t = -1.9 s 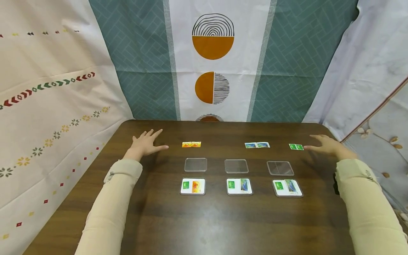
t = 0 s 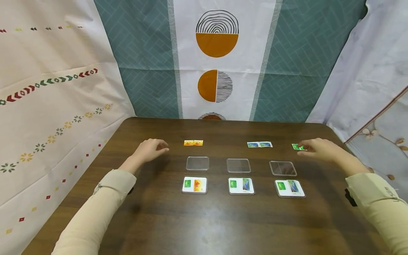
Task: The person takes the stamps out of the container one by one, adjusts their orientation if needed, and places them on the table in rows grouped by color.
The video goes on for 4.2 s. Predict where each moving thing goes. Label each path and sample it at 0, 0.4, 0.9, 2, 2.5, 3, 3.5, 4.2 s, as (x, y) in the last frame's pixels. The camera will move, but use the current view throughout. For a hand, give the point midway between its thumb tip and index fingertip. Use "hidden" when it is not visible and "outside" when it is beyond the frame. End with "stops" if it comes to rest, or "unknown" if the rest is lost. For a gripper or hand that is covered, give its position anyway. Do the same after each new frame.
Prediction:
left hand: (166, 148) (168, 157) (172, 170) (180, 188) (182, 187) stops
right hand: (297, 152) (288, 155) (280, 163) (252, 177) (237, 182) (224, 187) (209, 186) (195, 186)

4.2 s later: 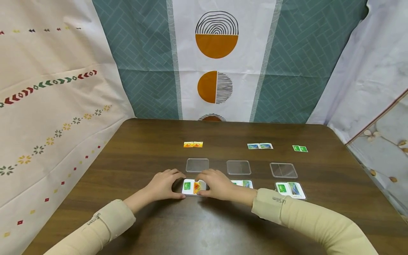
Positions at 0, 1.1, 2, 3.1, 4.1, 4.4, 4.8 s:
small green stamp: (187, 186) (187, 186) (187, 186) (186, 186) (186, 186) (189, 186) (198, 185)
right hand: (195, 188) (186, 187) (187, 187) (187, 186) (185, 185) (187, 185) (196, 184)

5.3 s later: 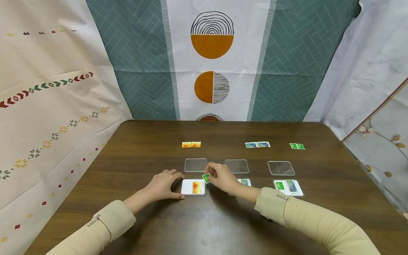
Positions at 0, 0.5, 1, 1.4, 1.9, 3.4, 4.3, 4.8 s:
small green stamp: (207, 178) (217, 177) (229, 172) (238, 170) (253, 165) (283, 152) (288, 149) (287, 147)
right hand: (205, 177) (214, 174) (225, 170) (235, 168) (250, 163) (280, 150) (285, 147) (286, 145)

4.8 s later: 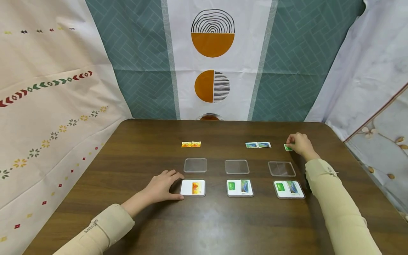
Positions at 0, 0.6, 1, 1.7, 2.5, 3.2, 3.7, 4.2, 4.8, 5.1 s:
right hand: (287, 145) (287, 143) (288, 142) (288, 140) (291, 141) (282, 145) (275, 149) (269, 154) (255, 162) (249, 165)

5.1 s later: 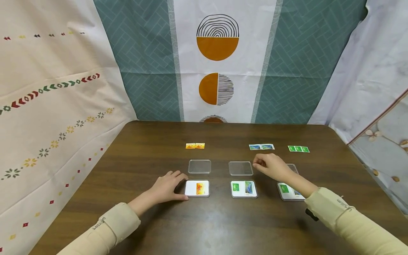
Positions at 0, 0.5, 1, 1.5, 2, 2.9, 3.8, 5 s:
right hand: (253, 166) (239, 174) (221, 180) (209, 185) (203, 186) stops

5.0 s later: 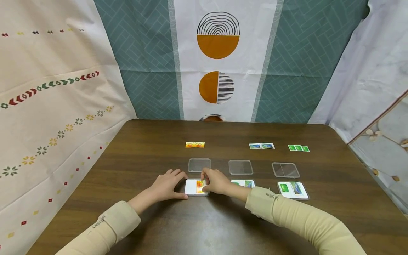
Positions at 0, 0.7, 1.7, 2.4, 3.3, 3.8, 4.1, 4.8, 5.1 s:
orange and yellow stamp: (200, 187) (199, 187) (201, 188) (207, 181) (213, 168) (215, 164) (217, 158) (211, 151) (209, 148)
right hand: (201, 186) (199, 183) (201, 186) (206, 180) (212, 166) (214, 162) (215, 156) (209, 149) (206, 145)

